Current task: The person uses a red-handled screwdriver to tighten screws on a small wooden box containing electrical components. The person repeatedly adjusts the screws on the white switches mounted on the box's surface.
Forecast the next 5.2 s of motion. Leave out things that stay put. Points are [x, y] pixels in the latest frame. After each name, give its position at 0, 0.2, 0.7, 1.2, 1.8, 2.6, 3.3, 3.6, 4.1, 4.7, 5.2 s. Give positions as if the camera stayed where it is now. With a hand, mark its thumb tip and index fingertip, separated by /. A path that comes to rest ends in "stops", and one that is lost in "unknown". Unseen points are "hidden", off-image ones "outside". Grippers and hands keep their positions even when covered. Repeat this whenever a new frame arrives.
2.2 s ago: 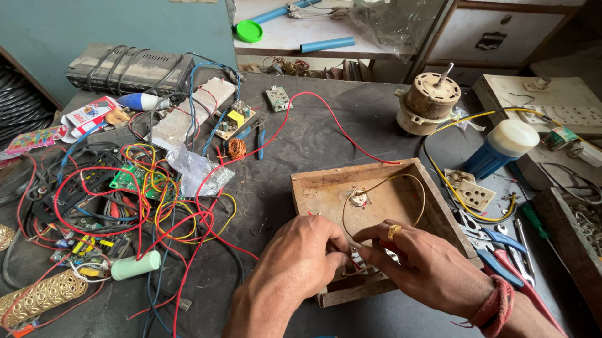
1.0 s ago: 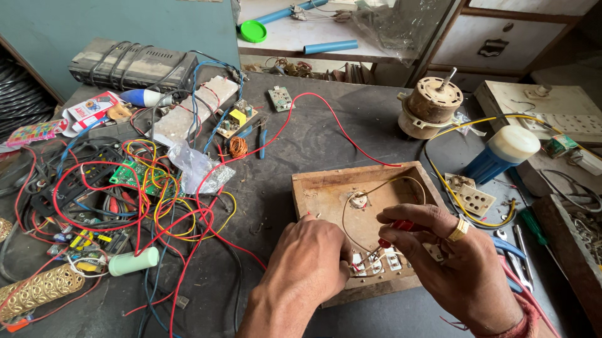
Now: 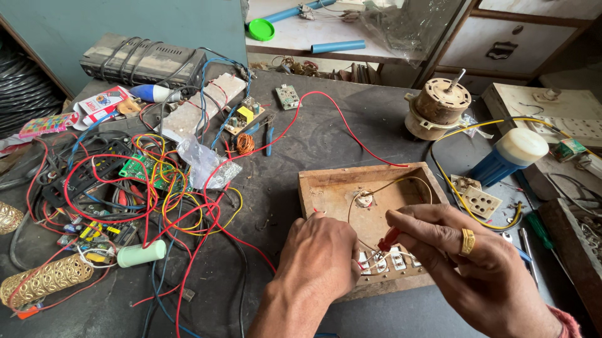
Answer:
red-handled screwdriver: [389, 238] [391, 241] [393, 240] [394, 238] [398, 239] [403, 241] [414, 260] [419, 263] [422, 268] [424, 260] [428, 255]
short red wire: hidden hidden hidden hidden hidden [382, 214] [397, 236] [409, 259] [409, 261] [402, 257] [402, 258]
left hand: [352, 261]/[344, 257] [350, 251]/[347, 253] [343, 257]/[341, 255] [338, 244]/[342, 249] [340, 257]/[341, 246] [343, 263]/[348, 253] [344, 259]/[344, 253] stops
right hand: [410, 254]/[391, 221] [409, 248]/[394, 220] [411, 246]/[399, 219] [415, 248]/[399, 224] [449, 185]/[407, 178] [373, 247]/[392, 255] [382, 265]/[393, 262] [391, 273]/[399, 274] [393, 275]/[392, 269] [403, 271]/[389, 261] [396, 264]/[402, 268]

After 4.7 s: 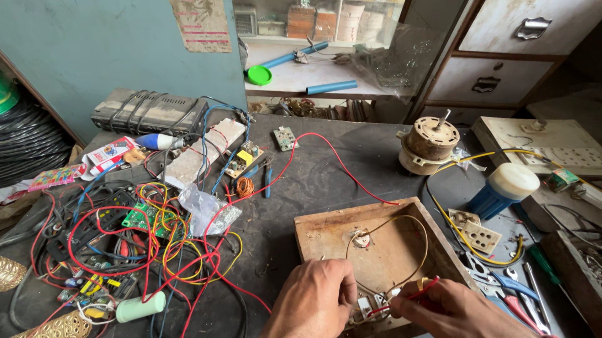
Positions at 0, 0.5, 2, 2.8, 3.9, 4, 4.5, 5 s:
red-handled screwdriver: [429, 302] [432, 298] [428, 299] [400, 297] [410, 297] [410, 294] [405, 275] [407, 279]
short red wire: [406, 300] [406, 302] [389, 295] [400, 270] [398, 276] [380, 291] stops
right hand: [408, 316]/[394, 304] [400, 310]/[407, 313] [401, 309]/[383, 292] [376, 306]/[380, 299] [378, 296]/[384, 289] [410, 274]/[402, 266] [408, 274]/[414, 255] [406, 285]/[411, 262]

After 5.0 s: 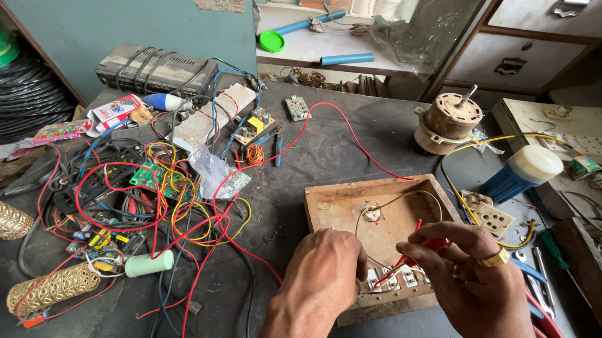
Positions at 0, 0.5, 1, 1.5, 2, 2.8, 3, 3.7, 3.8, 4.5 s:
red-handled screwdriver: [421, 251] [420, 252] [415, 268] [411, 281] [414, 279] [420, 276] [422, 277] [426, 270] [424, 273] [420, 274]
short red wire: [399, 262] [399, 262] [399, 262] [403, 246] stops
left hand: [347, 270]/[357, 269] [348, 267]/[359, 272] [351, 279]/[360, 272] [353, 278]/[356, 269] [353, 279]/[363, 269] [356, 281]/[364, 271] [357, 282]/[365, 271] stops
right hand: [419, 256]/[427, 234] [417, 260]/[427, 238] [446, 236]/[440, 222] [391, 289]/[382, 277] [388, 272]/[404, 270] [391, 278]/[389, 269] [394, 284]/[396, 277] [392, 271]/[389, 268] [386, 275]/[384, 271] [381, 278]/[379, 274]

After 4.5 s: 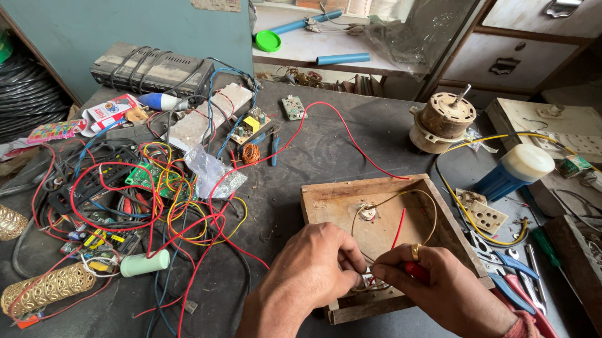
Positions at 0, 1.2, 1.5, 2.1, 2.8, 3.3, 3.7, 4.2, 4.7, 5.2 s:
red-handled screwdriver: [415, 270] [409, 253] [410, 254] [411, 257] [412, 259] [414, 258] [413, 259] [413, 257] [411, 259] [417, 275]
short red wire: [394, 242] [377, 267] [377, 267] [377, 267] [377, 267] [377, 267] [377, 267] [377, 267] [377, 267] [391, 244]
left hand: [354, 274]/[357, 267] [340, 262]/[348, 263] [341, 263]/[351, 267] [347, 260]/[352, 266] [346, 263]/[352, 268] [348, 269]/[356, 271] [349, 262]/[352, 274] [349, 264]/[350, 271] [350, 265]/[347, 273] [342, 273]/[344, 266]
right hand: [376, 275]/[374, 271] [406, 257]/[401, 240] [407, 259]/[401, 242] [414, 261]/[418, 246] [413, 263]/[404, 243] [411, 265]/[405, 243] [408, 267]/[403, 243] [404, 266]/[401, 232] [409, 259]/[409, 222] [387, 268]/[391, 257]

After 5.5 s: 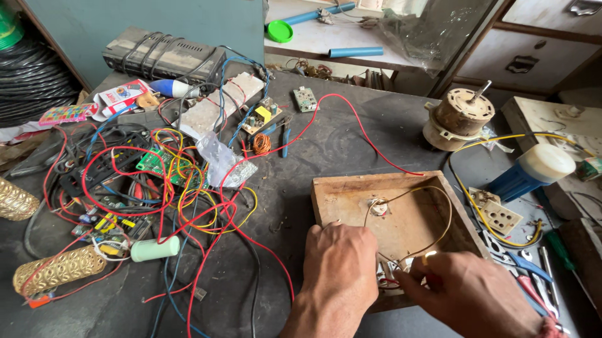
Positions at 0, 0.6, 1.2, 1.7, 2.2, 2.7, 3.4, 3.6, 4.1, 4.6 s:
red-handled screwdriver: [432, 280] [429, 272] [429, 275] [426, 273] [422, 270] [442, 230] [432, 243] [434, 242] [433, 244] [423, 257]
short red wire: [392, 282] [395, 282] [396, 282] [394, 280] [394, 279] [415, 267] stops
left hand: [358, 267]/[359, 264] [357, 270]/[360, 262] [358, 276]/[359, 267] [357, 272]/[357, 266] [361, 275]/[359, 266] [356, 264]/[359, 266] [361, 255]/[358, 264] [362, 258]/[359, 263] [363, 260]/[358, 266] [359, 262]/[354, 266]
right hand: [399, 282]/[417, 284] [404, 281]/[402, 274] [400, 282]/[398, 274] [398, 282]/[396, 274] [401, 278]/[397, 271] [453, 232]/[448, 209] [418, 252]/[429, 223] [418, 249]/[433, 220] [416, 250]/[433, 219] [431, 250]/[431, 216]

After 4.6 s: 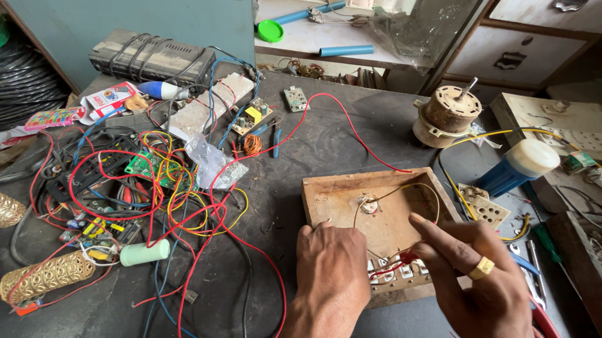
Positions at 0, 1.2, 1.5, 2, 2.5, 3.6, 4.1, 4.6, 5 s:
left hand: [351, 262]/[346, 265] [355, 258]/[350, 260] [353, 265]/[349, 268] [356, 257]/[353, 261] [355, 258]/[352, 266] [352, 267]/[357, 270] stops
right hand: [420, 248]/[419, 214] [410, 257]/[406, 220] [414, 249]/[408, 213] [409, 258]/[407, 222] [414, 258]/[408, 221] [414, 255]/[420, 216] [414, 258]/[411, 218] [412, 262]/[413, 221] [415, 263]/[413, 227]

